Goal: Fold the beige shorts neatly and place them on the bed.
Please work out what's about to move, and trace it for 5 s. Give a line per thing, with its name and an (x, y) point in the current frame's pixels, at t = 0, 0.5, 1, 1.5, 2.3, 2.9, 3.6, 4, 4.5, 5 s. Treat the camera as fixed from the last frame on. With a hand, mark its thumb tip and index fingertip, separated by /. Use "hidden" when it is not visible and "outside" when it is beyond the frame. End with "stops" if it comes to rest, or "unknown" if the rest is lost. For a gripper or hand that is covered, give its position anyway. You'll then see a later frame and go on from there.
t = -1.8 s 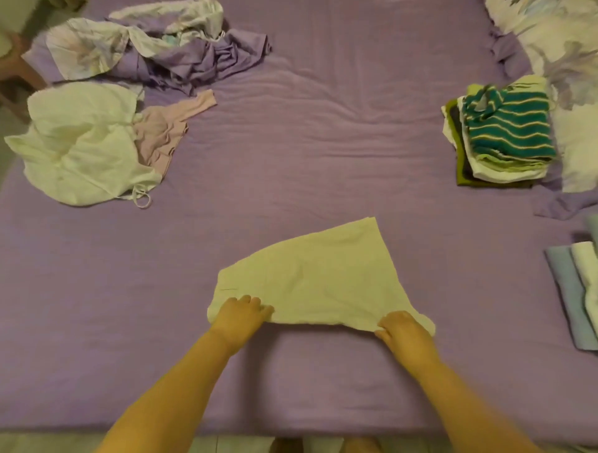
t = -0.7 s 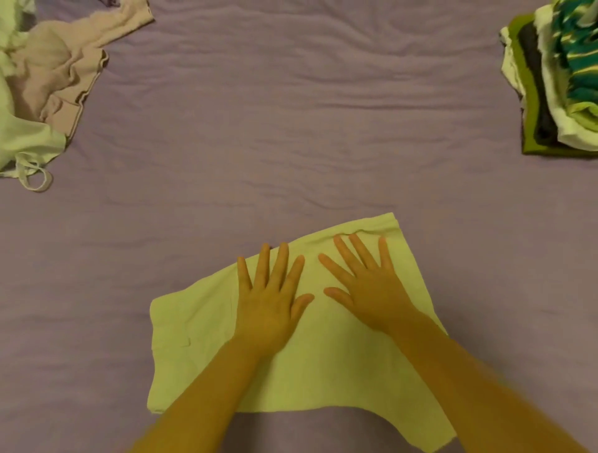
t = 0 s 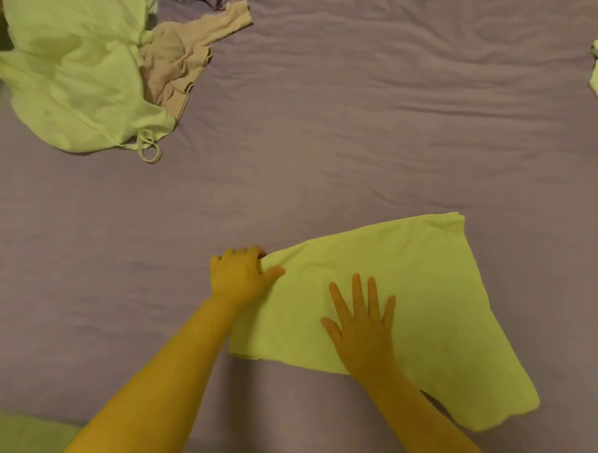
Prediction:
beige shorts: (392, 308) (376, 324) (466, 336) (467, 325) (472, 314) (475, 331) outside hidden hidden hidden
left hand: (281, 268)/(260, 255) (276, 276)/(275, 267) (415, 268)/(424, 281) (420, 317)/(421, 285) (410, 254)/(391, 222) (405, 300)/(370, 269) (586, 339)/(526, 296) outside unknown
right hand: (327, 311)/(339, 293) (295, 297)/(306, 262) (384, 327)/(408, 312) (448, 278)/(452, 243) (451, 276)/(473, 243) (448, 293)/(474, 257) outside outside unknown

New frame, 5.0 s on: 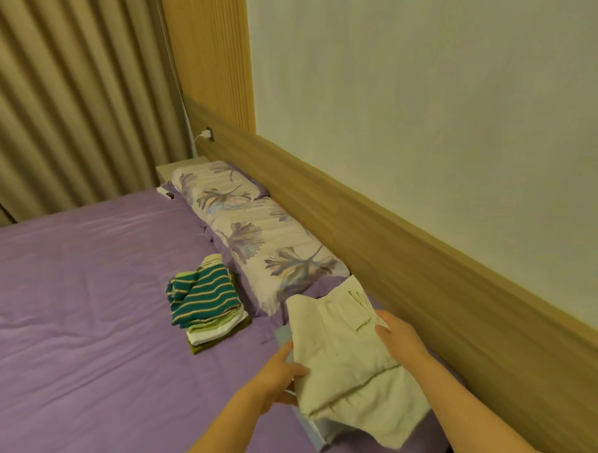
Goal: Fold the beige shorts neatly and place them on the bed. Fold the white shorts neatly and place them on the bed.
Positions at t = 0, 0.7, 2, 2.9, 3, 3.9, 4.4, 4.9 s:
beige shorts: (350, 360) (340, 337) (317, 376) hidden hidden hidden hidden hidden
left hand: (306, 368)/(299, 340) (326, 373)/(300, 354) outside unknown
right hand: (378, 324)/(374, 311) (355, 334)/(356, 316) outside unknown

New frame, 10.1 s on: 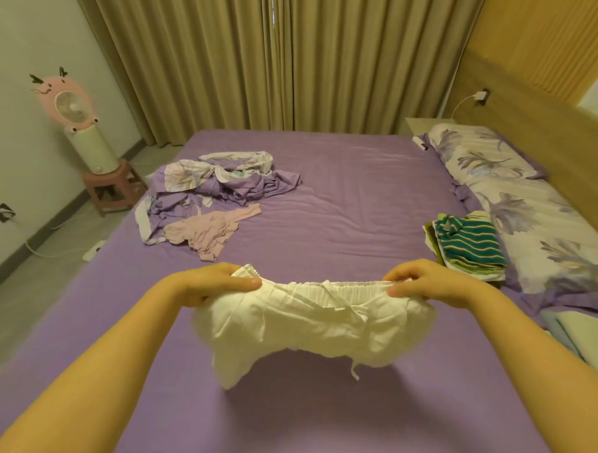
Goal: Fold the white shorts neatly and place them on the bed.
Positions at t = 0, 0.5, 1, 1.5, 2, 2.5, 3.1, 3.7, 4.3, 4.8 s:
white drawstring shorts: (313, 322) (303, 328) (307, 322) (309, 307) (310, 290) (317, 293) (311, 310) (314, 320) stops
left hand: (261, 284)/(260, 292) (272, 282)/(263, 287) (279, 273)/(280, 282) (311, 281)/(313, 268) (323, 265)/(319, 258) (336, 253)/(333, 257) (344, 286)/(342, 288) (318, 326)/(321, 322) (304, 331)/(300, 314) (363, 297)/(372, 291)
right hand: (386, 292)/(380, 288) (361, 293)/(356, 275) (356, 292)/(354, 292) (332, 268)/(333, 265) (325, 259)/(322, 258) (346, 285)/(350, 280) (359, 308)/(364, 300) (361, 344)/(352, 314) (352, 338)/(353, 319) (383, 348)/(372, 333)

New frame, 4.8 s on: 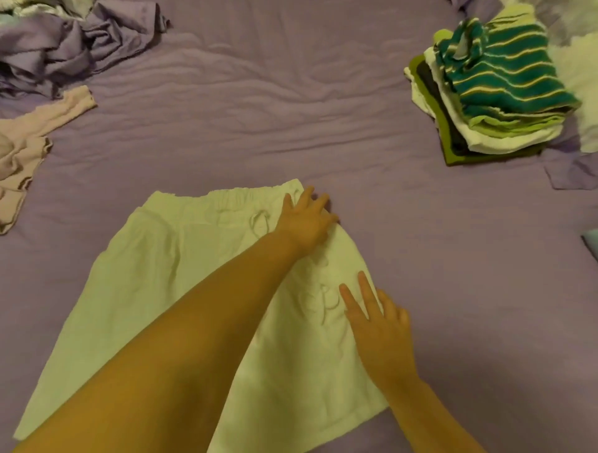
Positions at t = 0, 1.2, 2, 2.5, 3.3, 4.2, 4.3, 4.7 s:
white drawstring shorts: (224, 322) (224, 322) (222, 330) (256, 317) (326, 324) (342, 316) stops
left hand: (321, 230)/(335, 213) (127, 296)/(95, 270) (101, 267)/(156, 274) (169, 229)/(171, 197) (307, 216)/(321, 188) (331, 273)/(325, 237) (314, 294)/(309, 257) (267, 386)/(263, 347)
right hand: (370, 317)/(347, 292) (229, 321)/(252, 298) (145, 316)/(163, 279) (193, 315)/(175, 298) (360, 324)/(375, 313) (348, 333)/(354, 304) (346, 330)/(355, 301) (300, 362)/(311, 326)

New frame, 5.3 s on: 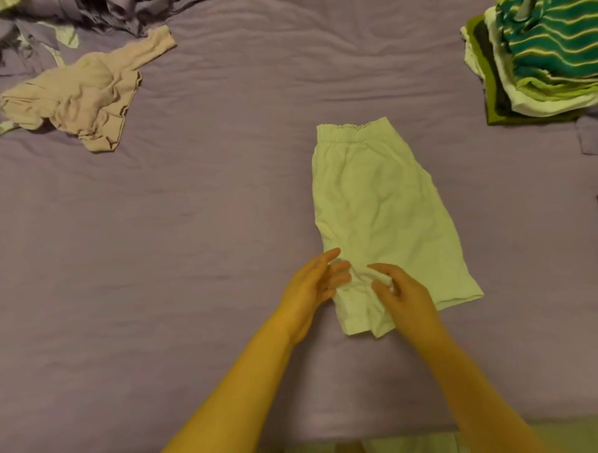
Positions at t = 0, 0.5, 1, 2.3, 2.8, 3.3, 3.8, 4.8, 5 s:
white drawstring shorts: (385, 229) (391, 228) (395, 230) (377, 231) (374, 234) (379, 239) (375, 250) stops
left hand: (325, 255)/(341, 253) (367, 288)/(348, 266) (317, 265)/(320, 264) (302, 271)/(291, 276) (300, 305)/(312, 277) (302, 304)/(295, 265) (306, 327)/(297, 281) (367, 210)/(357, 185) (358, 201)/(353, 172)
right hand: (371, 281)/(367, 264) (402, 249)/(394, 250) (388, 241)/(381, 248) (324, 293)/(316, 275) (430, 278)/(433, 267) (459, 289)/(455, 259) (447, 304)/(439, 287) (373, 201)/(379, 181) (373, 194)/(374, 180)

